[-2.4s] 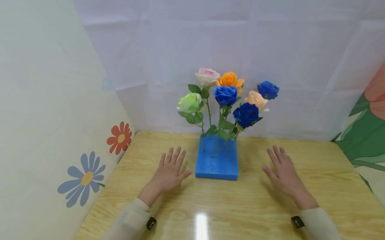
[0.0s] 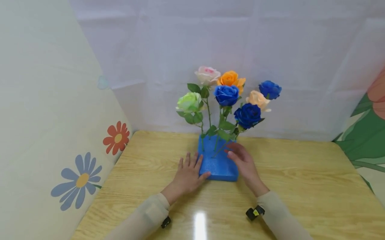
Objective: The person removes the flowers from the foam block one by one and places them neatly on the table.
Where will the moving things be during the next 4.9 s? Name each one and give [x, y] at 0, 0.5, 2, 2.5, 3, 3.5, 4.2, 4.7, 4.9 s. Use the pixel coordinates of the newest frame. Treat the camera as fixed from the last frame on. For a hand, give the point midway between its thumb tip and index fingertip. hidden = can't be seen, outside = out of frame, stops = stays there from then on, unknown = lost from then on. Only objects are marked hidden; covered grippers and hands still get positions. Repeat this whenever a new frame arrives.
dark blue rose: [247, 118] [247, 119] [260, 111] [276, 114] [278, 114] [276, 120] [257, 130] [248, 134] [247, 136]
right hand: [216, 147] [210, 146] [224, 149] [238, 152] [247, 156] [251, 161] [245, 165] [238, 167] [236, 167]

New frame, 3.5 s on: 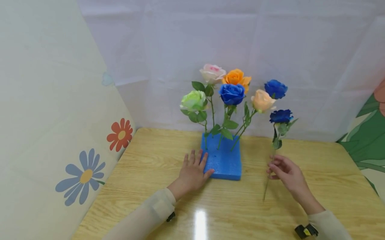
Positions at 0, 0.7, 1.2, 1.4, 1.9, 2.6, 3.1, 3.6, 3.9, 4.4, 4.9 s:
dark blue rose: [281, 120] [261, 130] [252, 134] [251, 135] [250, 137] stops
right hand: [255, 160] [248, 164] [241, 166] [239, 166] [239, 166] [238, 168] [241, 164] [241, 153] [239, 148] [234, 140] [232, 136]

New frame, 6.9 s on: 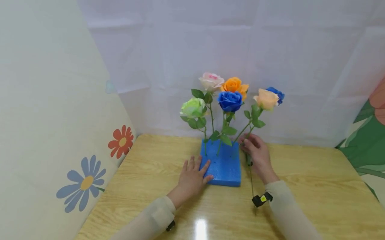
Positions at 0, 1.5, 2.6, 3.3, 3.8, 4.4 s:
peach rose: [265, 103] [268, 112] [273, 128] [272, 136] [272, 136] [267, 138]
right hand: [231, 136] [246, 153] [257, 169] [260, 171] [261, 168] [258, 167]

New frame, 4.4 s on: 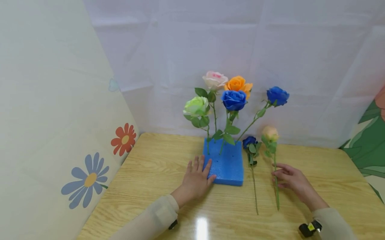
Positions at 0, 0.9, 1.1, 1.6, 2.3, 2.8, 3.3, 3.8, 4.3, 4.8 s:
peach rose: [270, 137] [267, 144] stops
right hand: [261, 167] [259, 172] [259, 172] [259, 173] [258, 164] [247, 158] [235, 154] [227, 150] [220, 148] [212, 144]

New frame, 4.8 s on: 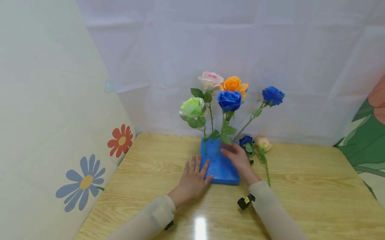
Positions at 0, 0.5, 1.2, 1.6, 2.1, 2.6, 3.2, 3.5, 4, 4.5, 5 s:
bright blue rose: [230, 104] [229, 104] [232, 93] [236, 93] [244, 93] [257, 94] [267, 98] [274, 99] [287, 103] [290, 108] [295, 115]
right hand: [209, 144] [206, 142] [209, 137] [213, 140] [222, 146] [234, 150] [246, 154] [252, 156] [265, 161] [272, 164] [277, 167]

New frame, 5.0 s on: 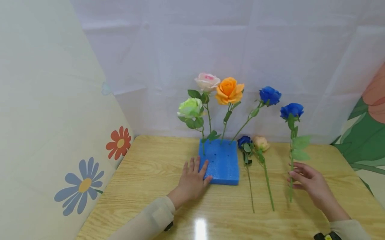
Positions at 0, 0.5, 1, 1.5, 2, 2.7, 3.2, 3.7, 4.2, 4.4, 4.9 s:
bright blue rose: [292, 114] [283, 123] [279, 131] [276, 138] [274, 140] stops
right hand: [275, 166] [275, 170] [274, 174] [274, 177] [273, 180] [271, 180] [267, 175] [245, 166] [234, 159] [229, 156] [217, 150]

